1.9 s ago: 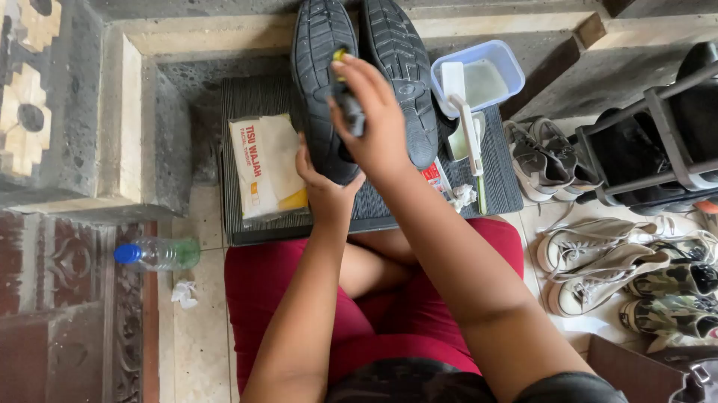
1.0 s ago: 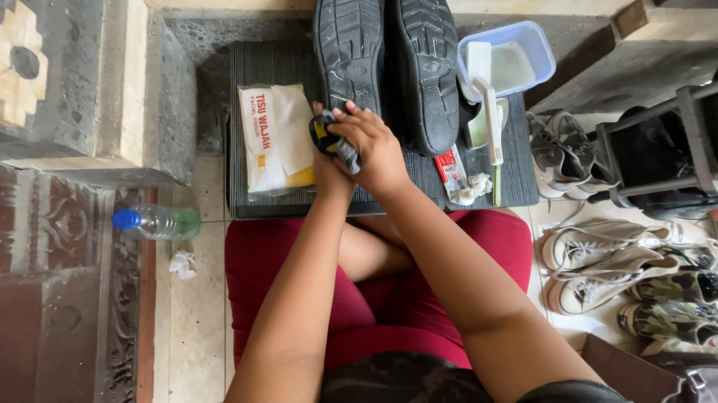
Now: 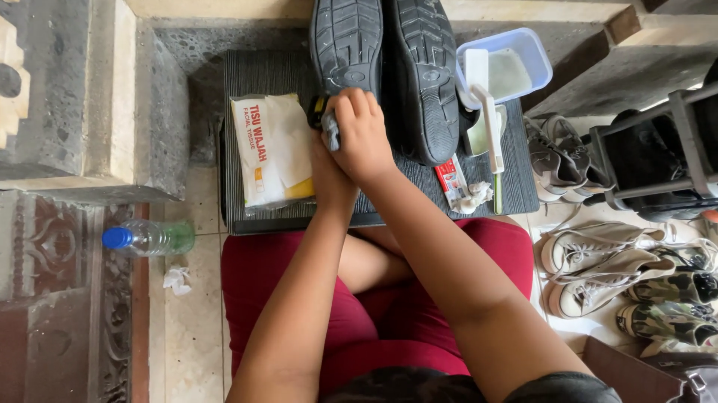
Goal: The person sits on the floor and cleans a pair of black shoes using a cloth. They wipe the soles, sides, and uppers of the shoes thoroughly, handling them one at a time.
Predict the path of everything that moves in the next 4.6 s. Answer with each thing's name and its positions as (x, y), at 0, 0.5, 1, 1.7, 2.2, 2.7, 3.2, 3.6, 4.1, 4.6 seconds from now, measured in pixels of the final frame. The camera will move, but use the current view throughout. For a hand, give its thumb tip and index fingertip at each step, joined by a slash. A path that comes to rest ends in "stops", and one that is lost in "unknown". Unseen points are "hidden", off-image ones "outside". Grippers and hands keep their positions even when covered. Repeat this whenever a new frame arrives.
gray cloth with black and yellow trim: (326, 121) (334, 82) (334, 29) (332, 52) (339, 149) (327, 128) (323, 23) outside outside (347, 56)
left hand: (361, 148)/(323, 117) (369, 151)/(316, 117) (379, 159)/(317, 119) (378, 158)/(318, 119) (354, 149)/(321, 118) (356, 147)/(323, 117) (376, 162)/(316, 120) (379, 163)/(318, 119) (381, 160)/(321, 118) (373, 164)/(320, 118)
right hand: (323, 134)/(330, 109) (332, 93)/(341, 71) (334, 35)/(337, 14) (327, 59)/(334, 41) (327, 148)/(339, 139) (319, 118)/(333, 119) (318, 4)/(333, 11) outside outside (337, 73)/(351, 35)

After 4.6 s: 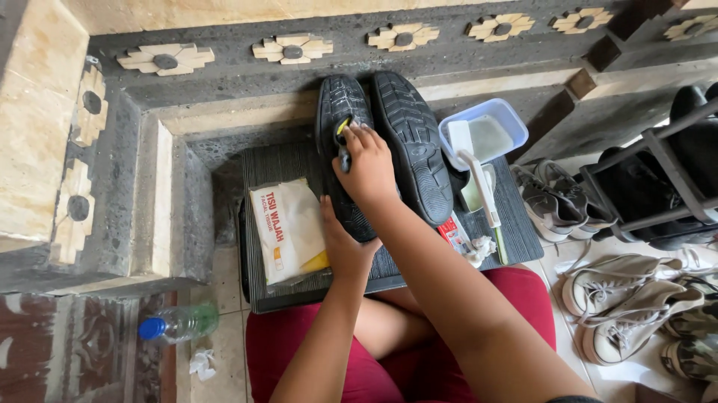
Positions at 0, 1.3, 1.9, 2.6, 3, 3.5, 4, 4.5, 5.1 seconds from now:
gray cloth with black and yellow trim: (343, 146) (321, 169) (343, 239) (329, 127) (343, 69) (338, 109) (348, 193) (350, 235) (349, 186)
left hand: (377, 231)/(325, 197) (376, 230)/(324, 198) (371, 229)/(329, 202) (376, 235)/(321, 197) (385, 229)/(327, 199) (385, 230)/(326, 198) (377, 232)/(324, 195) (355, 225)/(318, 195) (379, 233)/(324, 197)
right hand: (337, 159)/(345, 129) (317, 167)/(307, 145) (335, 241)/(326, 223) (330, 124)/(330, 107) (339, 77)/(352, 58) (336, 108)/(337, 93) (337, 197)/(340, 179) (344, 238)/(344, 222) (347, 184)/(350, 170)

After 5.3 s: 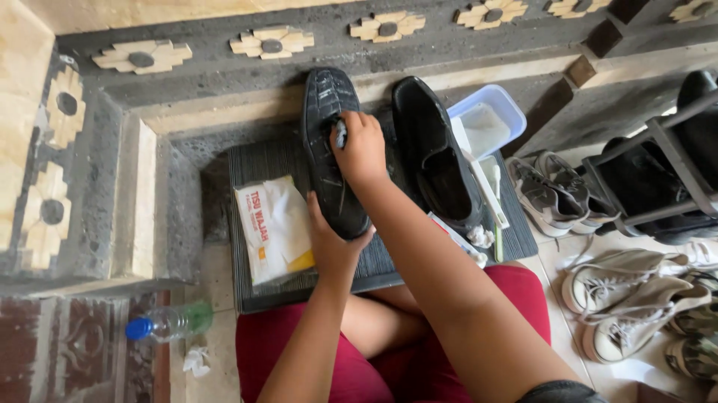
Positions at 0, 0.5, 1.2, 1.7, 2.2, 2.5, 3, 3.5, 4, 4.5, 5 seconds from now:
gray cloth with black and yellow trim: (340, 133) (327, 68) (320, 214) (327, 227) (320, 129) (324, 71) (324, 125) (375, 172) (371, 177) (365, 180) (354, 155)
left hand: (370, 228)/(310, 191) (376, 223)/(314, 192) (356, 217)/(318, 196) (337, 219)/(313, 193) (367, 228)/(308, 193) stops
right hand: (338, 129)/(342, 118) (329, 79)/(334, 54) (329, 221)/(312, 202) (334, 224)/(323, 212) (317, 125)/(319, 113) (324, 75)/(327, 58) (314, 125)/(314, 111) (358, 171)/(362, 163) (378, 139)/(363, 147) (353, 195)/(378, 165) (366, 178)/(349, 157)

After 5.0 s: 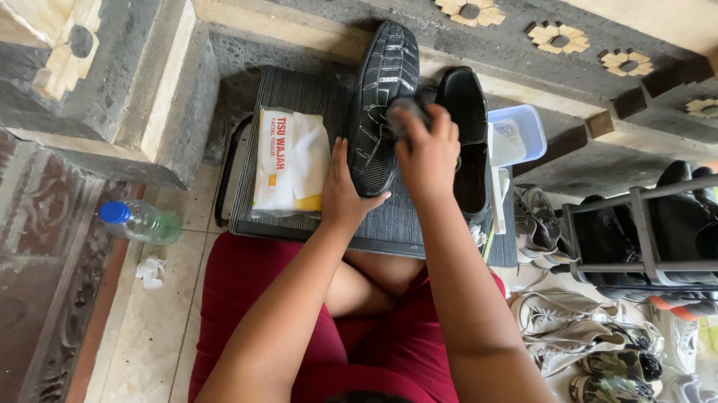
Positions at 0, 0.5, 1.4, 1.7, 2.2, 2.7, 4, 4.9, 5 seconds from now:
black leather loafer: (381, 107) (381, 107) (383, 110) (379, 107) (383, 108) (378, 109) (391, 105) (397, 139) (396, 139)
gray cloth with black and yellow trim: (404, 116) (391, 125) (351, 153) (390, 30) (363, 185) (384, 42) (434, 195) (402, 224) (401, 226)
left hand: (387, 193)/(344, 138) (387, 193)/(344, 139) (383, 201)/(344, 158) (389, 193)/(343, 141) (375, 188)/(343, 143) (388, 191)/(344, 137) (392, 172)/(352, 154) (374, 177)/(358, 166) (376, 174)/(355, 175)
right hand: (405, 143)/(399, 116) (392, 142)/(387, 123) (360, 167)/(359, 132) (399, 56)/(405, 17) (362, 196)/(362, 171) (389, 69)/(397, 34) (440, 197)/(459, 175) (399, 217)/(400, 208) (399, 215)/(398, 208)

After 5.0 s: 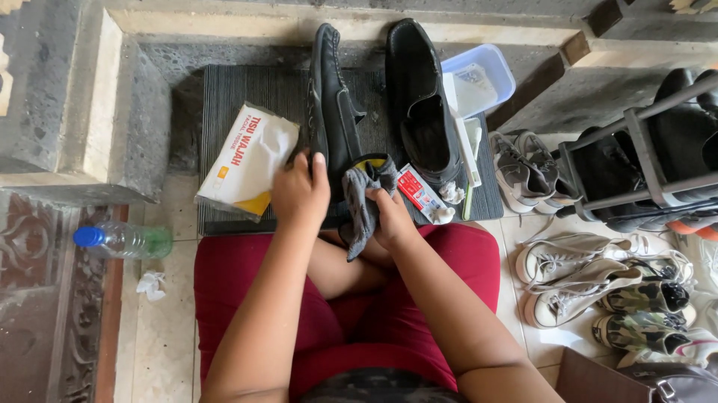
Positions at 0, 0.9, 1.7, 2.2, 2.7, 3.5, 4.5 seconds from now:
black leather loafer: (334, 110) (343, 113) (331, 110) (330, 105) (324, 110) (319, 106) (326, 104)
gray cloth with black and yellow trim: (366, 197) (369, 199) (332, 85) (337, 157) (319, 64) (314, 82) (332, 102)
left hand: (318, 149)/(306, 156) (334, 178)/(321, 147) (326, 164)/(316, 126) (322, 164)/(316, 129) (313, 164)/(305, 132) (319, 160)/(307, 128) (333, 164)/(313, 126)
right hand: (360, 186)/(361, 180) (368, 187)/(372, 182) (335, 101)/(343, 73) (338, 176)/(347, 148) (315, 84)/(333, 62) (322, 106)/(331, 78) (332, 121)/(345, 96)

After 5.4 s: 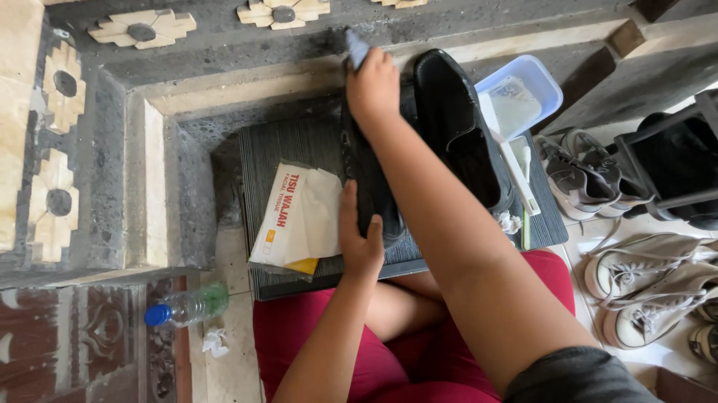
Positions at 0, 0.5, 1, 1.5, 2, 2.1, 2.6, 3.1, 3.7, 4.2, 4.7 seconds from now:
black leather loafer: (368, 151) (366, 157) (386, 162) (379, 159) (385, 157) (389, 159) (387, 158) (384, 158) (382, 155) (379, 162) (383, 163)
gray cloth with black and yellow trim: (357, 49) (367, 157) (399, 228) (403, 173) (388, 211) (399, 228) (399, 188) (376, 160) (368, 186) (367, 129) (424, 206)
left hand: (374, 216)/(352, 185) (366, 214)/(352, 181) (375, 213)/(372, 184) (384, 210)/(364, 179) (376, 211)/(365, 180) (380, 212)/(370, 180) (373, 207)/(362, 178) (365, 211)/(355, 180) (355, 204)/(347, 178) (359, 209)/(347, 181) (359, 204)/(347, 185)
right hand: (350, 64)/(369, 61) (371, 176)/(381, 154) (397, 241)/(408, 221) (396, 181)/(410, 171) (391, 224)/(401, 203) (399, 243)/(410, 221) (394, 196)/(406, 181) (376, 174)/(387, 153) (375, 201)/(380, 174) (370, 147)/(379, 121) (418, 187)/(419, 182)

